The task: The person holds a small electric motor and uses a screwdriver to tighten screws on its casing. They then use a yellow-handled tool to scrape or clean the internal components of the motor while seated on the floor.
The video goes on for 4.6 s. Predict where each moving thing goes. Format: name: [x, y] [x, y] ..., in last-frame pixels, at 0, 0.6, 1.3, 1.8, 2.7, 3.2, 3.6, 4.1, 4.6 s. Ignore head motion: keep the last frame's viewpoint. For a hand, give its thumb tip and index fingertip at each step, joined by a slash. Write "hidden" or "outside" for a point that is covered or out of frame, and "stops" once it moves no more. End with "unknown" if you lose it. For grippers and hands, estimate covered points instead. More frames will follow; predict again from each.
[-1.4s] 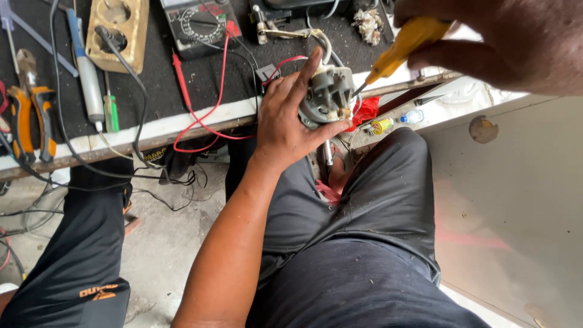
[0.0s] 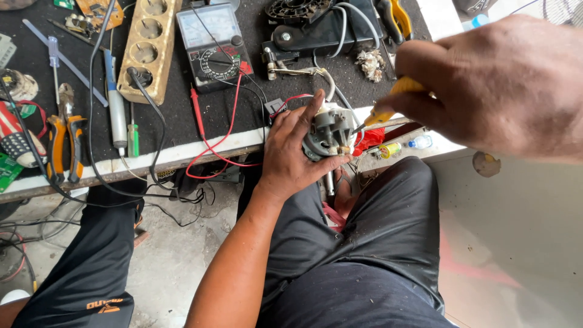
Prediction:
yellow-handled screwdriver: [390, 103] [398, 104] [395, 104] [400, 97] [388, 112] [400, 100] [394, 113] [401, 93] [402, 89]
left hand: [349, 160]/[319, 95] [348, 161]/[319, 95] [350, 160]/[319, 95] [350, 161]/[318, 95] [351, 159]/[319, 94] [351, 159]/[319, 94] [350, 159]/[318, 94] [351, 161]/[318, 95] [350, 160]/[305, 88]
right hand: [383, 101]/[432, 83] [380, 114]/[442, 80] [399, 120]/[413, 72] [392, 106]/[433, 69] [394, 120]/[411, 99] [402, 109]/[422, 63] [389, 133]/[422, 104] [407, 106]/[424, 55] [397, 102]/[431, 62]

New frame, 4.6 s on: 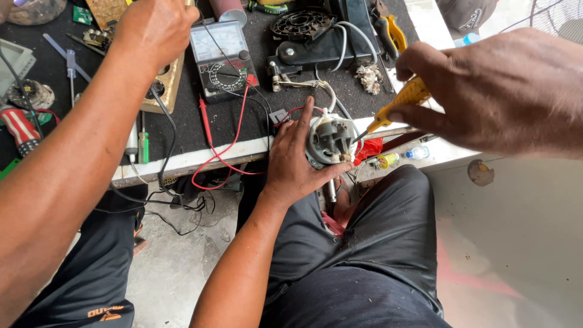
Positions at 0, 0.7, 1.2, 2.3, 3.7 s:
yellow-handled screwdriver: [399, 103] [396, 114] [395, 116] [398, 115] [462, 99]
left hand: [351, 168]/[309, 101] [350, 169]/[320, 108] [350, 168]/[319, 108] [350, 167]/[321, 110] [348, 171]/[324, 115]
right hand: [394, 115]/[425, 79] [398, 125]/[424, 98] [395, 123]/[434, 106] [397, 130]/[427, 101] [493, 82]/[498, 77]

